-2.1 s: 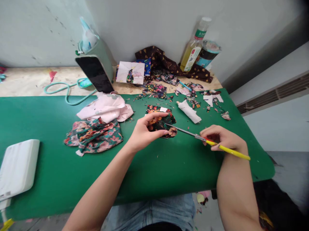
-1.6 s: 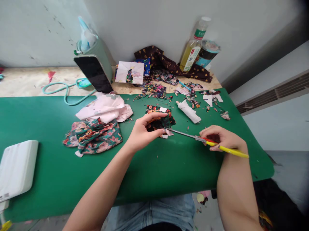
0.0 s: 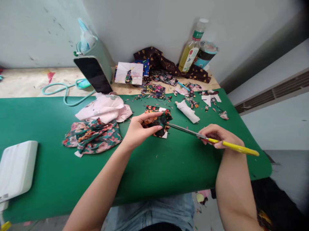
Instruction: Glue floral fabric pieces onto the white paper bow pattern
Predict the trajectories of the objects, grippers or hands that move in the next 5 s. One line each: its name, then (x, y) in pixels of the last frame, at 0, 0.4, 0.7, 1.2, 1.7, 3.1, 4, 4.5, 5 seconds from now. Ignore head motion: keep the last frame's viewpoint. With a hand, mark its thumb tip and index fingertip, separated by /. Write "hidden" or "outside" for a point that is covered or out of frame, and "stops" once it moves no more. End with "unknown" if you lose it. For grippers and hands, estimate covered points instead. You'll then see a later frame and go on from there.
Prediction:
scissors with yellow and red handles: (208, 139) (205, 139) (203, 139) (201, 140) (201, 139) (199, 140) (202, 140) stops
small dark floral fabric piece: (156, 121) (157, 125) (158, 125) (160, 127) (160, 128) (161, 128) (160, 125) (161, 127) (164, 130)
left hand: (164, 128)/(162, 113) (167, 131)/(166, 116) (169, 132)/(168, 117) (171, 134)/(170, 120) (172, 136)/(171, 121) (173, 137)/(171, 122) (168, 133)/(167, 115) (166, 134)/(167, 119) (168, 136)/(170, 125)
right hand: (213, 148)/(206, 144) (211, 148)/(204, 143) (210, 149)/(203, 145) (208, 149)/(202, 145) (209, 149)/(201, 145) (207, 150)/(202, 147) (208, 150)/(203, 147) stops

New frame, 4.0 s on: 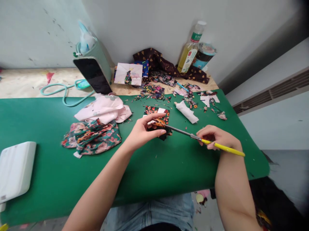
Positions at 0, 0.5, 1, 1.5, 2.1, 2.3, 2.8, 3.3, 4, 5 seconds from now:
scissors with yellow and red handles: (201, 140) (202, 141) (202, 141) (200, 140) (195, 139) (196, 139) (198, 139) (197, 140) (198, 140) (184, 126)
small dark floral fabric piece: (159, 126) (161, 127) (163, 130) (163, 131) (162, 128) (162, 128) (163, 129) (164, 130) (164, 131) (160, 129)
left hand: (167, 133)/(166, 116) (165, 134)/(166, 119) (168, 137)/(169, 126) (168, 139)/(170, 124) (166, 137)/(167, 122) (166, 137)/(167, 121) (166, 138)/(168, 121) (168, 139)/(170, 123) (169, 141)/(173, 125) (161, 129)/(161, 125)
right hand: (207, 150)/(202, 147) (207, 151)/(203, 146) (208, 151)/(202, 146) (214, 153)/(199, 144) (215, 160)/(193, 141) (222, 162)/(194, 142) (228, 158)/(196, 145) (229, 159)/(195, 145) (208, 146)/(198, 148) (179, 129)/(192, 131)

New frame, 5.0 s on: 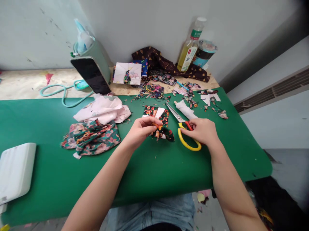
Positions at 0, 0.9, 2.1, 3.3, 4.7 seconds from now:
small dark floral fabric piece: (159, 129) (159, 133) (159, 127) (162, 123) (163, 118)
green floral fabric offcut: (168, 135) (167, 133) (200, 107) stops
left hand: (160, 129)/(161, 125) (162, 131)/(162, 129) (158, 129)/(160, 112) (157, 117)/(152, 112) (164, 128)/(157, 115)
right hand: (179, 128)/(193, 131) (167, 135)/(167, 121) (161, 130)/(158, 108) (164, 128)/(166, 125) (167, 115)/(169, 113)

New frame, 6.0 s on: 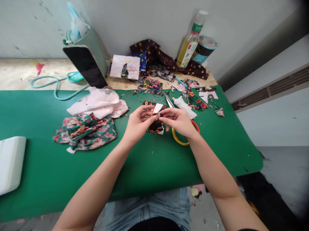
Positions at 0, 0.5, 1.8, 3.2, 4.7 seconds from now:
scissors with yellow and red handles: (180, 123) (180, 123) (180, 123) (180, 123) (188, 111)
small dark floral fabric piece: (156, 122) (160, 119) (163, 130) (163, 130) (156, 120)
left hand: (160, 116)/(155, 108) (162, 123)/(157, 111) (156, 130)/(159, 120) (157, 127)/(157, 119) (161, 118)/(157, 116)
right hand: (158, 120)/(159, 116) (165, 110)/(167, 110) (160, 119)/(159, 120) (162, 119)/(162, 120) (181, 126)/(185, 125)

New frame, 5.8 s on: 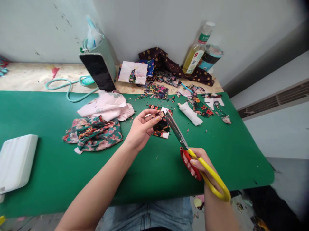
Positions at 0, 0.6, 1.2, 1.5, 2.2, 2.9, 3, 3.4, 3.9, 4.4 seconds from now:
scissors with yellow and red handles: (189, 151) (186, 152) (183, 151) (182, 151) (184, 150) (184, 152) (184, 152) (184, 151) (193, 137) (196, 135)
small dark floral fabric piece: (161, 121) (161, 123) (159, 122) (159, 122) (160, 122) (160, 123) (160, 123) (159, 123) (158, 122) (153, 120)
right hand: (187, 160)/(187, 162) (184, 164)/(184, 164) (178, 161)/(183, 164) (176, 162)/(184, 164) (190, 163)/(181, 162) (185, 158)/(183, 165) (185, 158)/(183, 164) (183, 157)/(186, 164) (189, 141)/(200, 148) (196, 134)/(206, 132)

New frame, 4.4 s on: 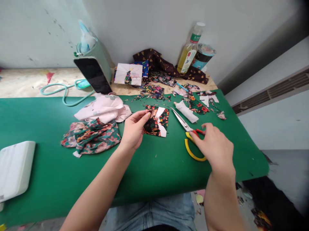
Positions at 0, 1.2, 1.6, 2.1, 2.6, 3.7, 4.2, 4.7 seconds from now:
small dark floral fabric piece: (150, 120) (152, 121) (156, 125) (165, 130) (164, 132) stops
left hand: (155, 114)/(150, 112) (156, 115)/(153, 114) (160, 120)/(158, 117) (172, 137)/(165, 134) (175, 148)/(174, 146) (158, 136)/(162, 130) (153, 136)/(158, 124) (151, 136)/(157, 123)
right hand: (192, 132)/(202, 129) (171, 114)/(167, 114) (158, 120)/(160, 119) (164, 119)/(164, 116) (162, 124)/(160, 124) (160, 120)/(158, 122) stops

